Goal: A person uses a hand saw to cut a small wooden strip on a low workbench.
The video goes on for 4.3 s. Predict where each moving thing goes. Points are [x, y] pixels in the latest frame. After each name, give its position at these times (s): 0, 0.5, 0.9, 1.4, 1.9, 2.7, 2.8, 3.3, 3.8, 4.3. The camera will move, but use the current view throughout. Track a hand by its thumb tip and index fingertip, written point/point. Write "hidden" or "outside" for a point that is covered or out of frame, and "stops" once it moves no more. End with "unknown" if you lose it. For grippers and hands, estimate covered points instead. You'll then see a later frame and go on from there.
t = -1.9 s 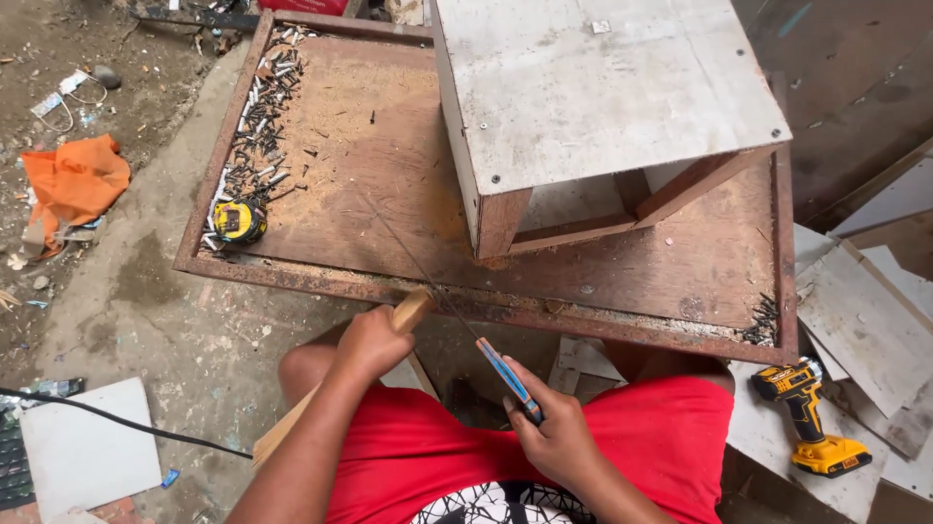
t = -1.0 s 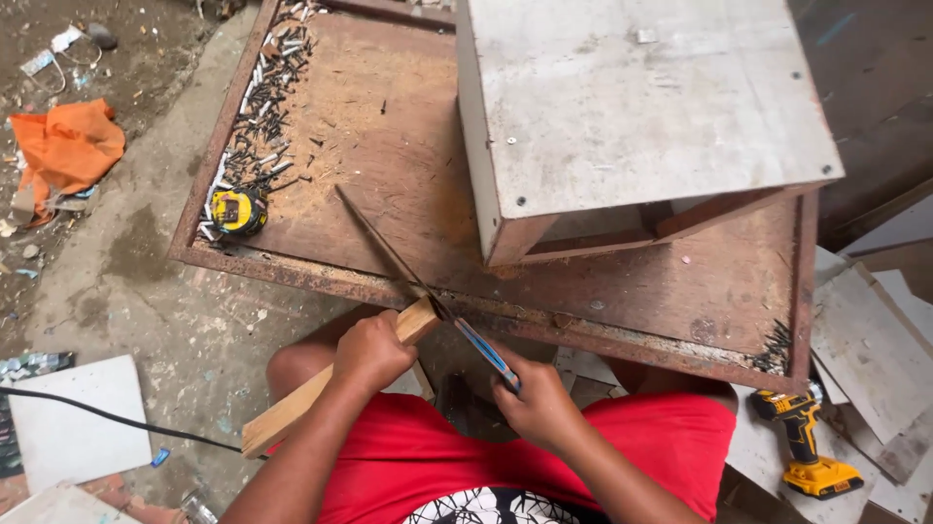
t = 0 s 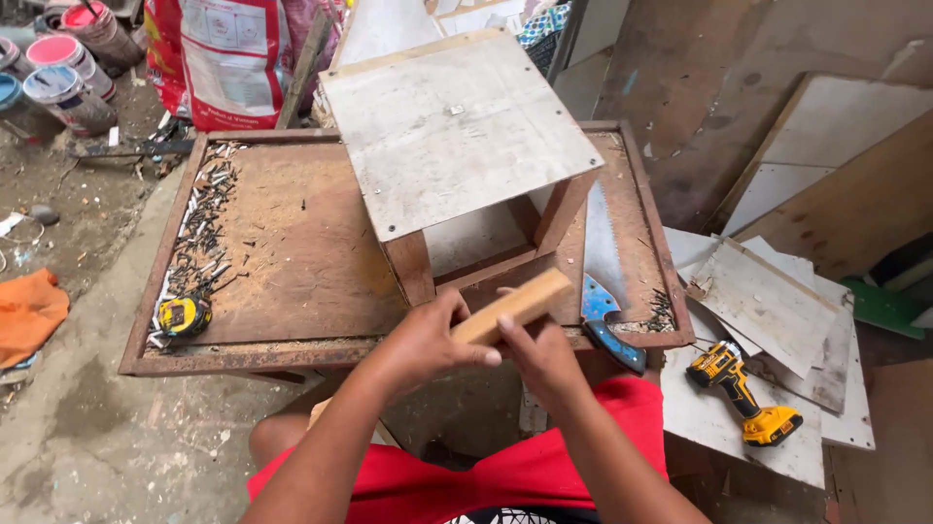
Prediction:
hand saw with blue handle: [602, 269] [602, 269] [602, 269] [602, 269] [602, 269] [602, 269] [602, 269] [602, 269] [602, 263] [638, 273]
wooden strip: [445, 344] [449, 255] [440, 243] [435, 245] [443, 237] [446, 237] [445, 235] [447, 234] [455, 232] [455, 232]
left hand: [497, 364]/[463, 328] [370, 329]/[353, 295] [358, 295]/[350, 278] [358, 296]/[352, 268] [382, 276]/[366, 241] [377, 275]/[395, 240] stops
right hand: [506, 316]/[515, 294] [509, 205]/[511, 222] [544, 197]/[527, 196] [549, 195]/[539, 188] [549, 197]/[536, 190] [550, 197]/[536, 187] [550, 196]/[536, 186] [550, 199]/[535, 192] [579, 346]/[599, 316] [632, 329]/[652, 317]

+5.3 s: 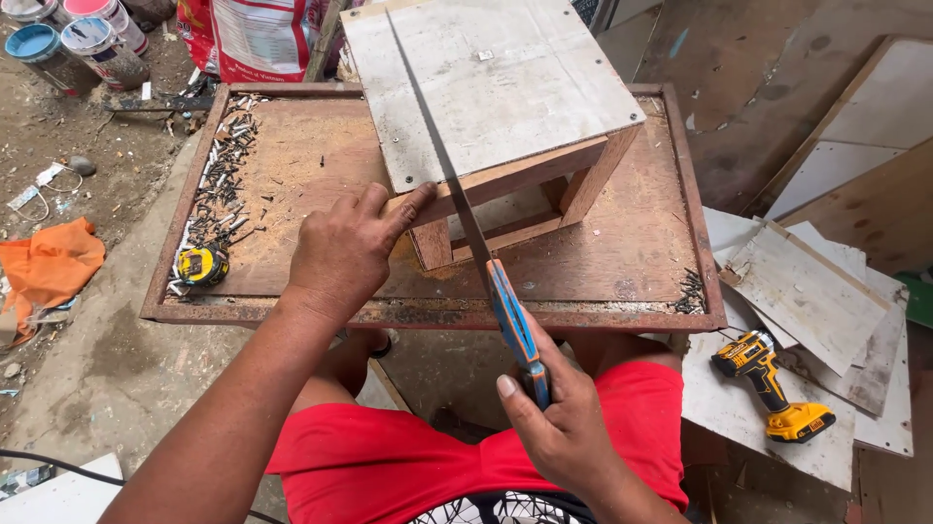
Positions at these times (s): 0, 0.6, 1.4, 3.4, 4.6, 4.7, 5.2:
hand saw with blue handle: [469, 226] [462, 230] [465, 228] [538, 271] [337, 320] stops
wooden strip: [478, 186] [478, 185] [479, 186] [308, 337] [342, 288] stops
left hand: [370, 235]/[431, 186] [373, 234]/[431, 189] [377, 234]/[435, 189] [261, 414]/[256, 396] [317, 310]/[312, 343] stops
right hand: [502, 381]/[515, 311] [484, 391]/[503, 310] [489, 388]/[506, 307] [606, 411]/[599, 436] [416, 392]/[408, 352] [417, 394]/[408, 354] [422, 380]/[403, 347]

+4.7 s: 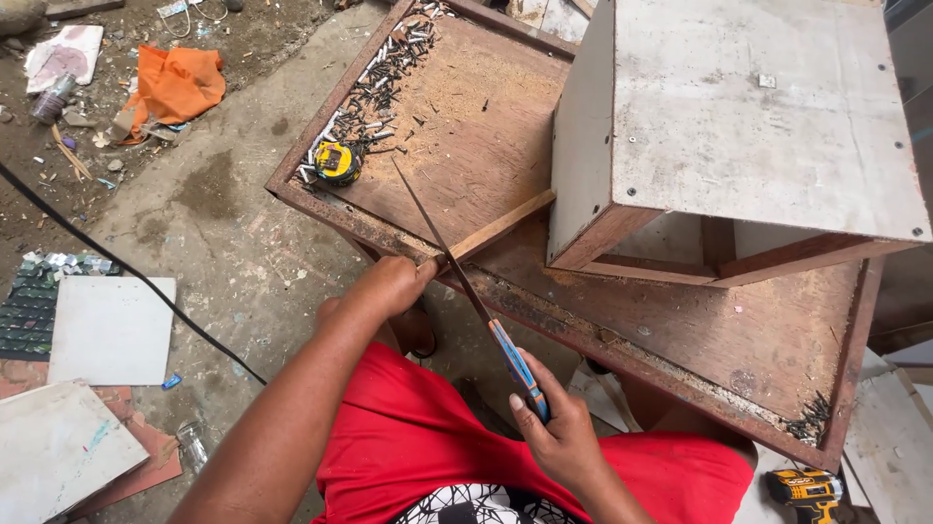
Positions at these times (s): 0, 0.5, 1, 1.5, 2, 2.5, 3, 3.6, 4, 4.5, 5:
hand saw with blue handle: [474, 295] [472, 288] [475, 289] [511, 336] [520, 353] [452, 255] [455, 254] [456, 252] [510, 328] [536, 365] [508, 324]
left hand: [434, 262]/[410, 287] [434, 261]/[410, 289] [437, 261]/[411, 288] [440, 259]/[413, 290] [440, 259]/[412, 295] [438, 293]/[413, 293] [425, 284]/[411, 290] [405, 287]/[413, 291] stops
right hand: [515, 398]/[518, 352] [522, 385]/[512, 341] [525, 386]/[518, 341] [567, 437]/[559, 388] [578, 461]/[566, 401] [503, 347]/[493, 300] [505, 343]/[501, 301] [508, 351]/[501, 310] [564, 432]/[558, 387] [608, 470]/[600, 420] [564, 433]/[564, 382]

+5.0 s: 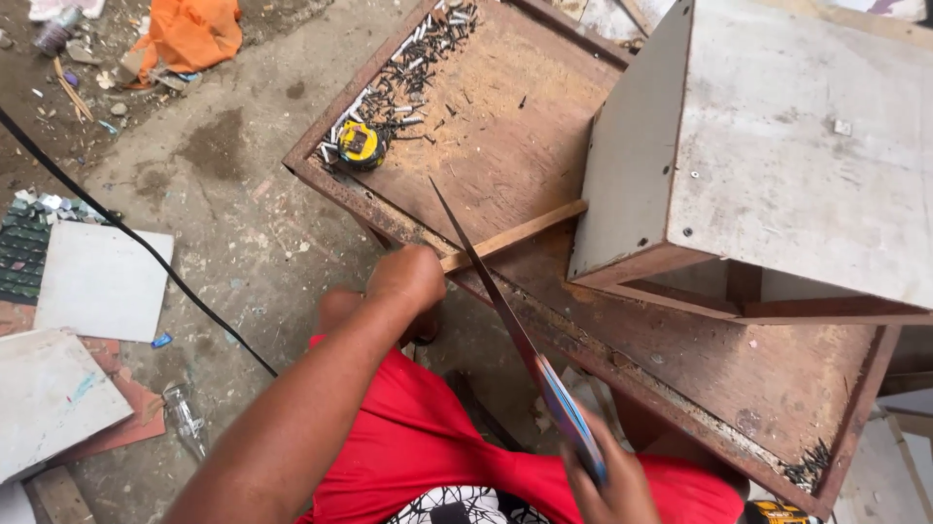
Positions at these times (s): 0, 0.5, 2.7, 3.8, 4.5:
hand saw with blue handle: [520, 338] [475, 266] [515, 324] [554, 406] [555, 387]
right hand: [567, 458]/[571, 405] [525, 375]/[524, 330] [558, 436]/[567, 395] [603, 490]/[591, 462] [619, 473]/[607, 454]

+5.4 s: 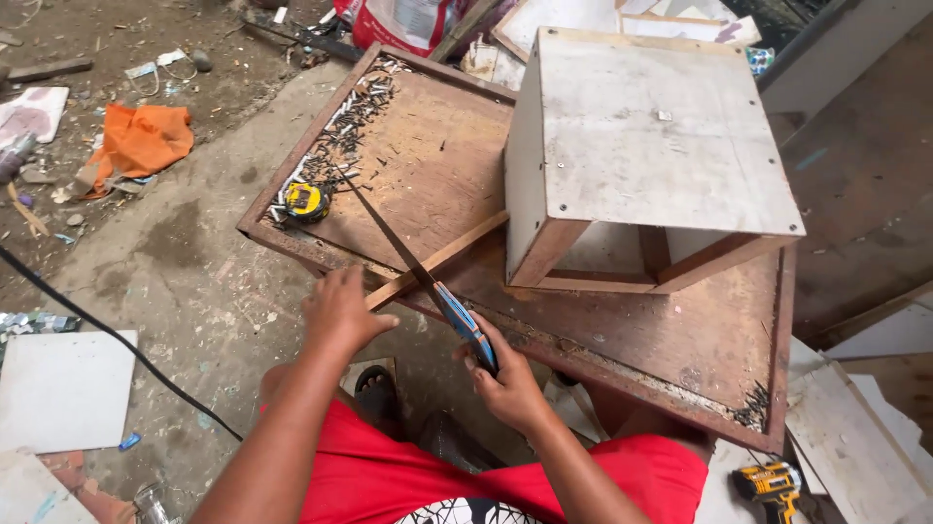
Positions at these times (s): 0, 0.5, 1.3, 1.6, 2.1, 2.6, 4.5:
hand saw with blue handle: [420, 274] [419, 272] [425, 270] [421, 266] [494, 363] [517, 393] hidden
left hand: [393, 322]/[359, 271] [392, 290]/[387, 278] [405, 292]/[391, 280] [400, 285]/[393, 278] [390, 293]/[398, 275] [391, 294]/[403, 281] [391, 295]/[406, 284]
right hand: [474, 364]/[469, 313] [463, 359]/[459, 315] [468, 350]/[463, 311] [467, 345]/[461, 310] [554, 461]/[552, 413] [588, 471]/[579, 447] unknown

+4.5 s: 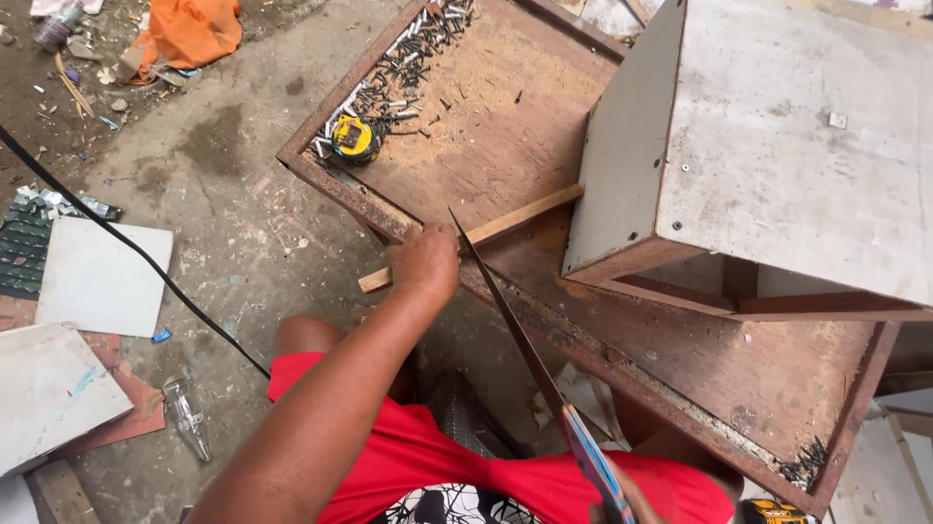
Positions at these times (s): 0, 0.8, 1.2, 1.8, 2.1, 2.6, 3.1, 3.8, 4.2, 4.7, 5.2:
hand saw with blue handle: hidden [490, 279] [542, 375] [545, 390] [476, 253] [509, 316] [546, 381] [524, 344] [479, 266] stops
wooden strip: [472, 236] [472, 238] [474, 237] [471, 243] [470, 238] [471, 244] [471, 242] [472, 241] [470, 240] [465, 259] [476, 257]
left hand: [434, 268]/[453, 259] [439, 268]/[446, 256] [436, 263]/[450, 255] [436, 266]/[450, 257] [435, 274]/[444, 262] [432, 275]/[445, 261] [437, 270]/[449, 261] [434, 275]/[448, 264] [445, 267]/[436, 244] [400, 271]/[369, 239] [446, 273]/[435, 244]

